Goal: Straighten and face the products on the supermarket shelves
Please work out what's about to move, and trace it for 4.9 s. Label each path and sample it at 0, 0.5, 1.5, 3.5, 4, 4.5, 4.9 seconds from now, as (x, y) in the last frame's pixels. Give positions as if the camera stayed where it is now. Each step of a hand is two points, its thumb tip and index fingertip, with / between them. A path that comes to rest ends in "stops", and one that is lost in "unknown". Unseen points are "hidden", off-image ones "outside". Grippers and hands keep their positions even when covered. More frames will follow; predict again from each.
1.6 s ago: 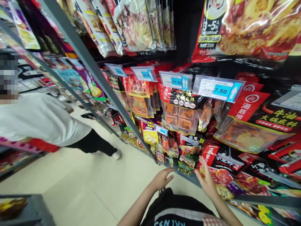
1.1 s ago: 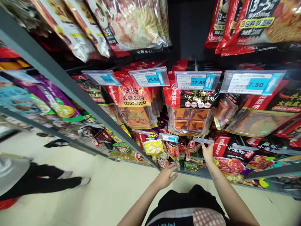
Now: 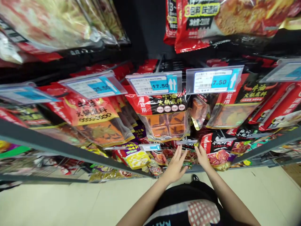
small clear packet of hot pot base: (199, 112) (199, 112) (196, 114) (204, 107) (205, 107) (207, 106) hidden
left hand: (186, 166)/(186, 150) (180, 146)/(181, 142) (178, 144)/(180, 139) (190, 159)/(194, 147) (192, 159)/(195, 147) (175, 169)/(178, 158) (150, 191)/(155, 184)
right hand: (195, 148)/(193, 143) (192, 138)/(190, 136) (187, 126)/(185, 125) (196, 104)/(208, 97) unknown

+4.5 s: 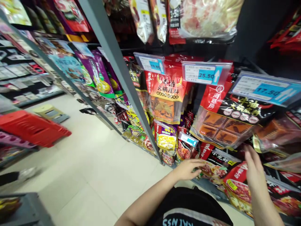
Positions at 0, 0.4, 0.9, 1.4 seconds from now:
left hand: (201, 172)/(206, 165) (170, 175)/(175, 172) stops

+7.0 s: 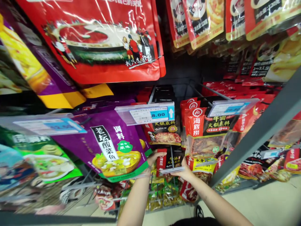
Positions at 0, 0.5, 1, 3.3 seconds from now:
black and red hot pot seasoning packet: hidden (168, 165) (172, 170) (171, 170)

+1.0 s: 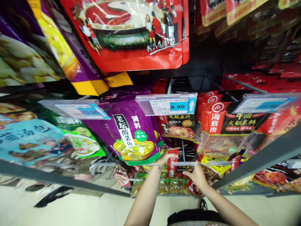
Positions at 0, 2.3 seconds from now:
right hand: (184, 171)/(190, 159) (198, 201)/(196, 184)

